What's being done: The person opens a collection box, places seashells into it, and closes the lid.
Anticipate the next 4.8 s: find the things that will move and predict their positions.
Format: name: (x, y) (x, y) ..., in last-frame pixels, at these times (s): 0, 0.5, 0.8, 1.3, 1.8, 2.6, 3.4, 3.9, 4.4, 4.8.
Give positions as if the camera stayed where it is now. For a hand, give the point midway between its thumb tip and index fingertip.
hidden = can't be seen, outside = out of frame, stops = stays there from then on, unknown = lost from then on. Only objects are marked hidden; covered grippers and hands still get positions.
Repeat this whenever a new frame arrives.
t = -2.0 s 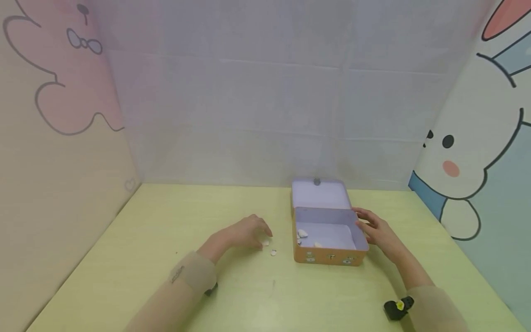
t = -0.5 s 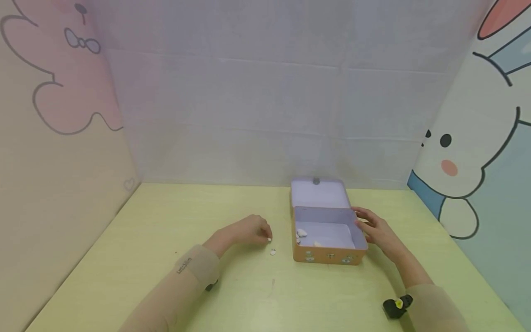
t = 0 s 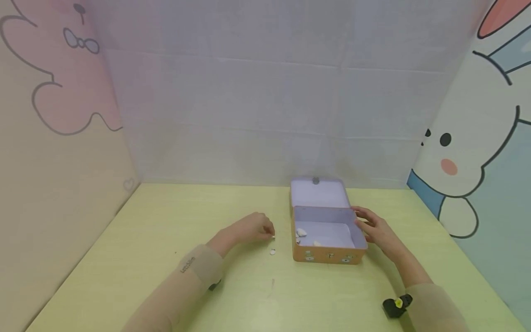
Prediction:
small white seashell: (273, 237) (273, 244) (273, 245) (273, 242) (276, 234) (298, 225) (303, 235) (306, 241) stops
left hand: (271, 237) (273, 242) (271, 244) (271, 239) (274, 230) (295, 225) (307, 228) (295, 228) (280, 239) (273, 250)

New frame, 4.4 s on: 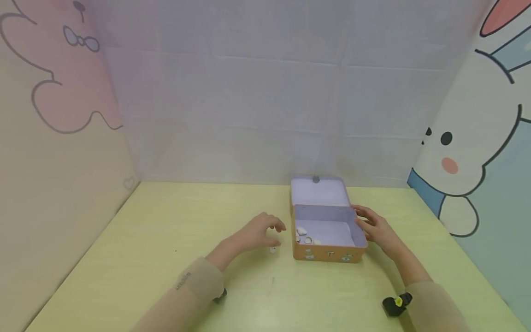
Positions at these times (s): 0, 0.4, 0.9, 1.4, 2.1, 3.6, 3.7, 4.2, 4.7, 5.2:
small white seashell: (273, 250) (273, 250) (271, 250) (271, 250) (279, 236) hidden (315, 236) stops
left hand: (281, 237) (273, 248) (271, 253) (271, 252) (278, 237) (309, 222) (308, 222) (298, 216) (294, 218) (293, 224)

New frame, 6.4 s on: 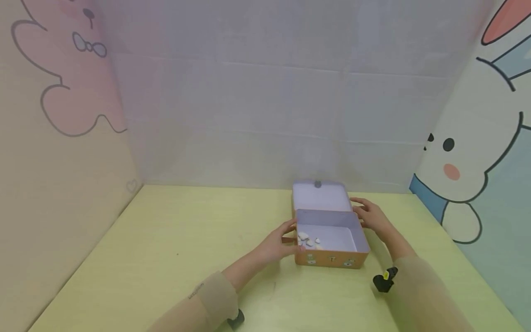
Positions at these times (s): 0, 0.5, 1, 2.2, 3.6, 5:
left hand: (300, 232) (300, 232) (300, 231) (299, 234) (307, 203) unknown
right hand: (351, 203) (350, 202) (352, 200) (356, 200) (361, 211) unknown

